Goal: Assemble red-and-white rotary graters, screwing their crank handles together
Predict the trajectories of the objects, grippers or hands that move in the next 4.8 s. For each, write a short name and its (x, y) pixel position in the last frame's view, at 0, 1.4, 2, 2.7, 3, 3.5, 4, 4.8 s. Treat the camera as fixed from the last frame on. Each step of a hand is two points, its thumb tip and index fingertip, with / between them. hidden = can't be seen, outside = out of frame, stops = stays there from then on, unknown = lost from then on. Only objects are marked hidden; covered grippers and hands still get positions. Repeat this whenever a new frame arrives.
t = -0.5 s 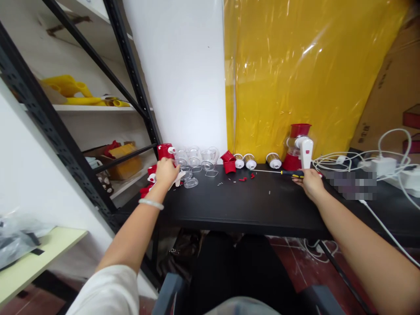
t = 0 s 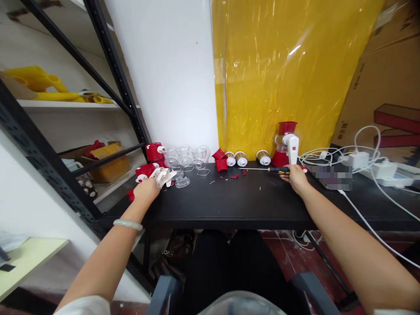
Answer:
black and yellow screwdriver: (272, 170) (258, 172) (253, 164) stops
white crank handle with red grip: (159, 178) (209, 163) (205, 165) (195, 161) (204, 164) (208, 166) (209, 168) (206, 165)
left hand: (163, 186)/(156, 183) (216, 162)/(213, 165) (213, 169)/(209, 166) (199, 157)/(198, 157) (203, 157)/(209, 161) (205, 160)/(213, 163) (209, 162)/(213, 161) (204, 159)/(209, 157)
right hand: (287, 168)/(284, 166) (269, 177)/(265, 171) (237, 177)/(233, 177) (213, 156)/(212, 146) (213, 160)/(216, 156) (216, 157)/(213, 157) (213, 163)/(212, 165) (215, 163)/(212, 160)

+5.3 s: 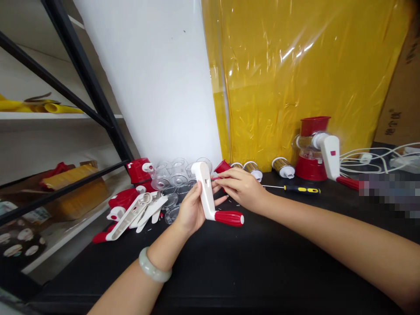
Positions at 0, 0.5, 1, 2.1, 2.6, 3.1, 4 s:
white crank handle with red grip: (206, 193) (208, 194) (210, 194) (208, 192) (207, 191) (210, 193) (215, 202)
left hand: (202, 181)/(210, 177) (205, 183)/(211, 179) (209, 186)/(214, 181) (207, 182)/(212, 181) (205, 182)/(210, 181) (210, 185)/(214, 182) (219, 191)/(224, 194)
right hand: (223, 186)/(213, 185) (221, 192)/(211, 191) (218, 191)/(217, 192) (224, 189)/(214, 191) (216, 188)/(215, 181) (213, 192)/(216, 185) (224, 194)/(224, 179)

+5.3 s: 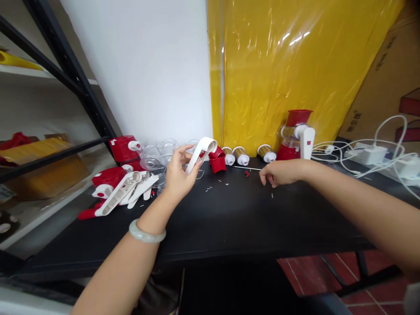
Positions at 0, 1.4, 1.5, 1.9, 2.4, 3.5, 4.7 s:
white crank handle with red grip: (199, 153) (219, 169) (222, 171) (226, 175) (226, 176) (232, 177) (230, 179)
small red latch piece: (201, 155) (220, 161) (222, 164) (229, 169) (229, 168) (235, 170) (233, 171)
left hand: (201, 163)/(193, 146) (226, 169)/(212, 152) (228, 173)/(215, 154) (230, 181)/(219, 155) (230, 181)/(220, 155) (237, 186)/(227, 156) (233, 180)/(230, 167)
right hand: (276, 184)/(266, 185) (238, 167)/(231, 166) (236, 171)/(230, 171) (235, 181)/(229, 182) (235, 183)/(230, 184) (234, 178)/(237, 156) (235, 171)/(235, 156)

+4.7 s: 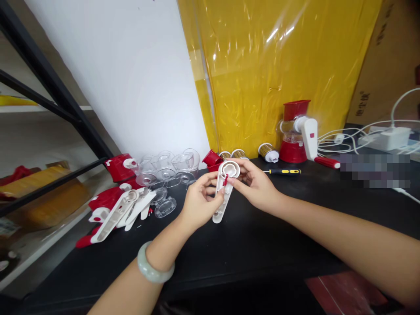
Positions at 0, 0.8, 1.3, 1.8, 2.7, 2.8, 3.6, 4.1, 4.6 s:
white crank handle with red grip: (224, 190) (196, 170) (162, 161) (157, 169) (213, 173) (215, 174) (216, 177) stops
white crank cover plate: (144, 202) (144, 202) hidden hidden (225, 193) (227, 194) (228, 179) stops
small red latch piece: (226, 180) (195, 159) (165, 149) (162, 156) hidden hidden hidden hidden hidden
left hand: (228, 191)/(224, 176) (199, 168)/(191, 158) (166, 152)/(164, 147) (163, 161)/(163, 153) (220, 177)/(221, 163) (223, 180)/(222, 164) (227, 187)/(213, 170) stops
right hand: (227, 181)/(226, 163) (230, 171)/(226, 159) (166, 195)/(161, 195) unknown

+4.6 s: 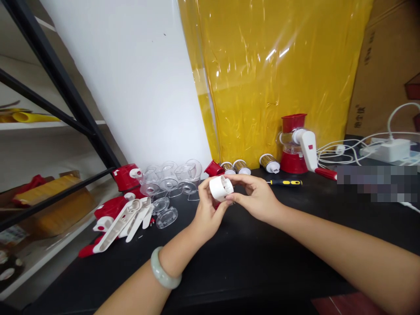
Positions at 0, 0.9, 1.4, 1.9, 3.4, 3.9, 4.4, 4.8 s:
white crank handle with red grip: (219, 189) (211, 191) (227, 205) (229, 189) (231, 186) (227, 186) (212, 184) (214, 186)
white crank cover plate: (228, 188) (215, 204) (224, 217) (226, 197) (230, 193) (224, 194) hidden hidden
left hand: (228, 200)/(215, 181) (220, 188)/(213, 182) (236, 200)/(233, 193) (238, 203)/(234, 196) (232, 198)/(229, 203) (232, 198)/(229, 199) (215, 193)/(212, 189) (213, 196)/(212, 192)
right hand: (226, 198)/(221, 178) (226, 191)/(223, 183) (229, 194)/(224, 173) (233, 185)/(233, 168) (236, 179)/(236, 169) (233, 189)/(232, 172) (233, 199)/(231, 199) (230, 203)/(231, 202)

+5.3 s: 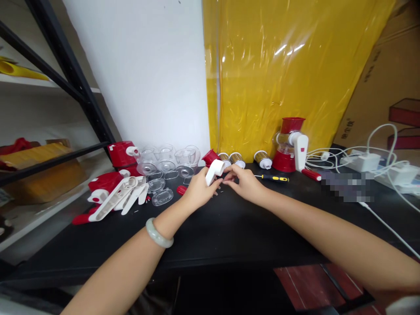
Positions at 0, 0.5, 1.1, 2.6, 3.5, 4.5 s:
black and yellow screwdriver: (265, 177) (265, 177) (265, 176) (260, 162) (258, 163) (262, 157)
white crank handle with red grip: (213, 172) (207, 172) (203, 168) (196, 166) stops
left hand: (221, 180)/(216, 175) (223, 179)/(215, 174) (216, 175)/(209, 172) (211, 166)/(204, 166) (210, 168)/(204, 167) (208, 165)/(201, 168)
right hand: (225, 183)/(223, 175) (221, 183)/(220, 173) (267, 180)/(266, 176) (264, 164)/(260, 161) (263, 164)/(258, 162) (265, 161)/(261, 156)

